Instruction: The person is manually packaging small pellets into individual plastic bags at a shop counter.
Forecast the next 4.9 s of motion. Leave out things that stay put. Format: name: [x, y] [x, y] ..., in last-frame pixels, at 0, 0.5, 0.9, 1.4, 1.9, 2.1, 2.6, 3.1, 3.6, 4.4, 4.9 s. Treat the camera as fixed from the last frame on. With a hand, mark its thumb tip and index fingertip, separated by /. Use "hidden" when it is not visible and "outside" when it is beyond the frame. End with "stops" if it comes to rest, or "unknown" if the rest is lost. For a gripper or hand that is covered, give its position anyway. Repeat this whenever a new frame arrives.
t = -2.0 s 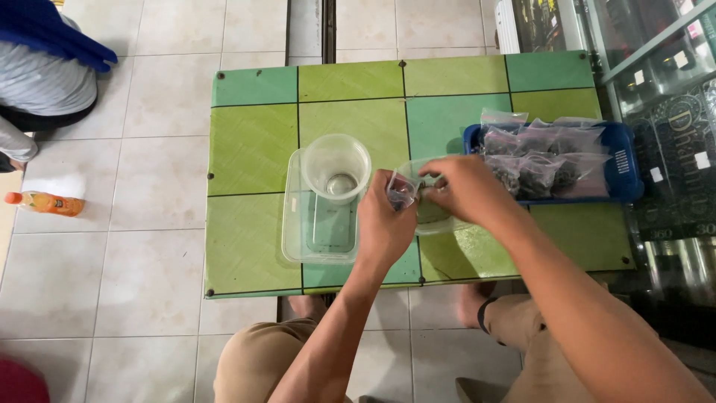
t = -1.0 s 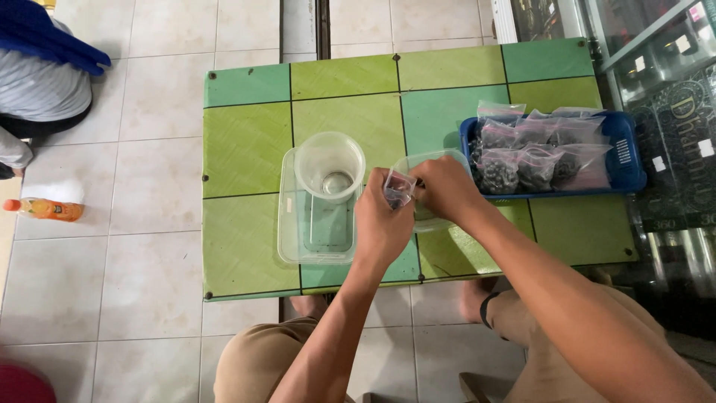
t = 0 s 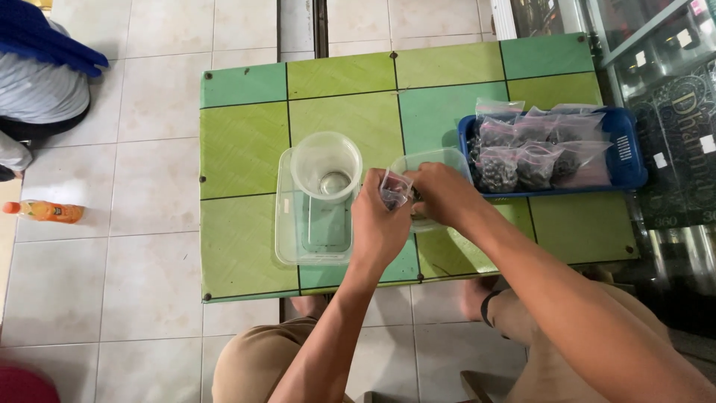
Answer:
right hand: [412, 214]/[421, 197] [416, 189]/[422, 195] [424, 175]/[419, 161] [414, 193]/[426, 199] [421, 180]/[416, 156] [420, 188]/[419, 177] [421, 191]/[419, 197] [425, 169]/[420, 156] [415, 190]/[426, 199] [422, 201]/[421, 196] [420, 166]/[419, 159]

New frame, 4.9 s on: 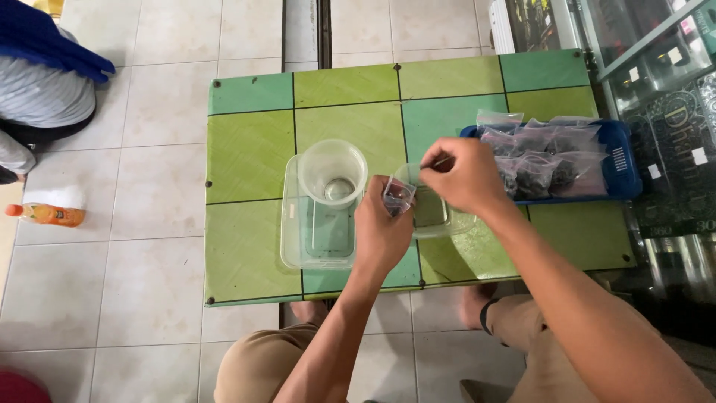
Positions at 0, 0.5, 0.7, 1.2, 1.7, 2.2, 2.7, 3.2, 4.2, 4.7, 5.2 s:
right hand: [422, 174]/[421, 167] [420, 219]/[416, 217] [416, 212]/[424, 219] [416, 218]/[428, 224] [425, 176]/[417, 164] [412, 217]/[418, 203] [416, 196]/[433, 206] [414, 198]/[428, 207] [414, 194]/[419, 201] [423, 189]/[415, 177] [417, 192]/[432, 206]

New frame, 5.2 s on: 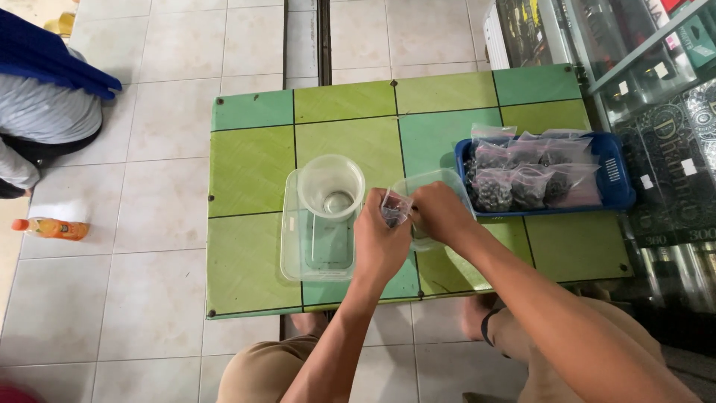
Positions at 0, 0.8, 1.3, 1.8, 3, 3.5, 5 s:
right hand: [415, 203]/[429, 217] [417, 198]/[416, 188] [413, 205]/[430, 216] [423, 182]/[421, 166] [412, 205]/[425, 216] [422, 184]/[419, 173] [414, 206]/[411, 193]

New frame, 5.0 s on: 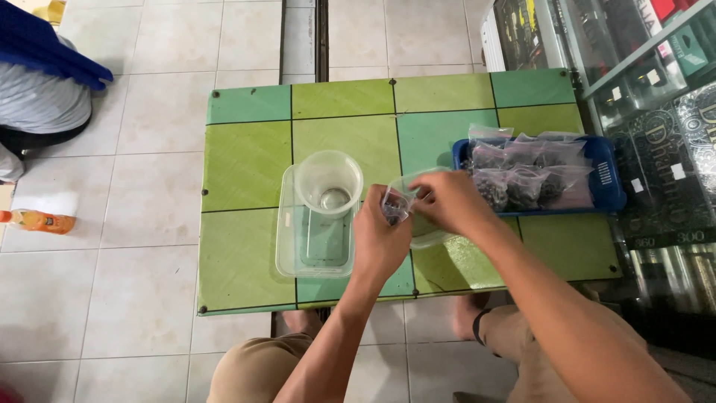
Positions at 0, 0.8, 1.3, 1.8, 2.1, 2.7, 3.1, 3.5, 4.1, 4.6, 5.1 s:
left hand: [402, 211]/[399, 206] [423, 214]/[402, 194] [408, 217]/[392, 198] [400, 216]/[392, 205] [401, 220]/[395, 208] [400, 220]/[394, 205] [398, 222]/[396, 207] [399, 221]/[397, 207] [401, 220]/[398, 207] [398, 225]/[395, 205] [404, 222]/[396, 204]
right hand: [411, 205]/[407, 191] [405, 189]/[404, 185] [417, 204]/[411, 191] [407, 207]/[415, 210] [412, 205]/[416, 212] [419, 202]/[419, 180] [411, 230]/[410, 212] [407, 204]/[424, 217] [411, 207]/[424, 218] [420, 195]/[414, 178] [410, 229]/[410, 214]

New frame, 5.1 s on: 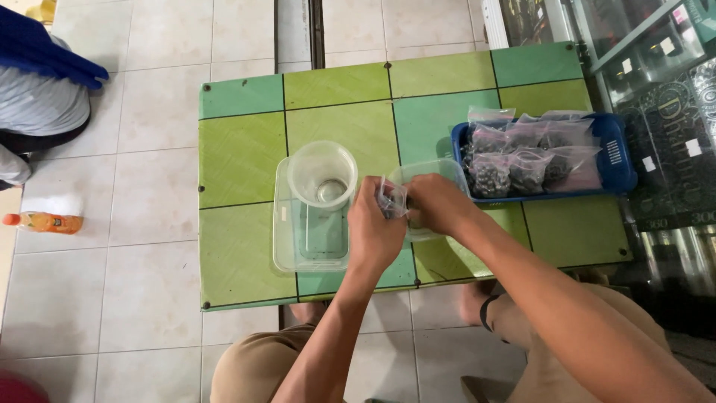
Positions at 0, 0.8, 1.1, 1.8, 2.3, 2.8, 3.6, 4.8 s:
right hand: [410, 218]/[409, 203] [410, 196]/[425, 208] [409, 201]/[424, 210] [417, 182]/[413, 164] [410, 201]/[421, 208] [416, 182]/[409, 163] [406, 192]/[409, 195] [408, 200]/[415, 207]

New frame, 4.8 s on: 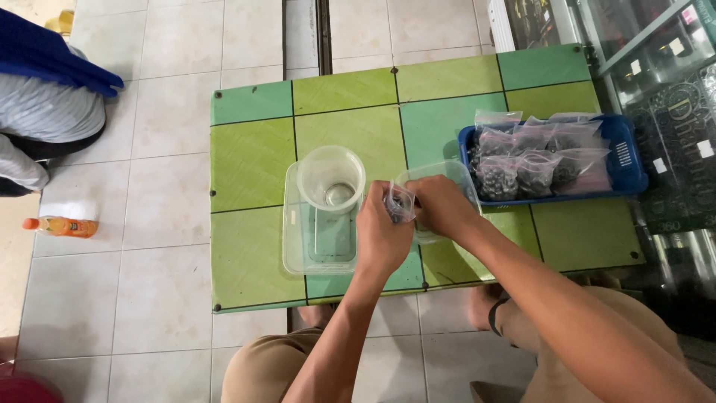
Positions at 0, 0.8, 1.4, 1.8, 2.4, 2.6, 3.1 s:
right hand: [415, 203]/[422, 209] [420, 215]/[422, 214] [415, 182]/[419, 173] [417, 212]/[421, 213] [419, 189]/[415, 180] [423, 178]/[418, 171] [416, 200]/[421, 209]

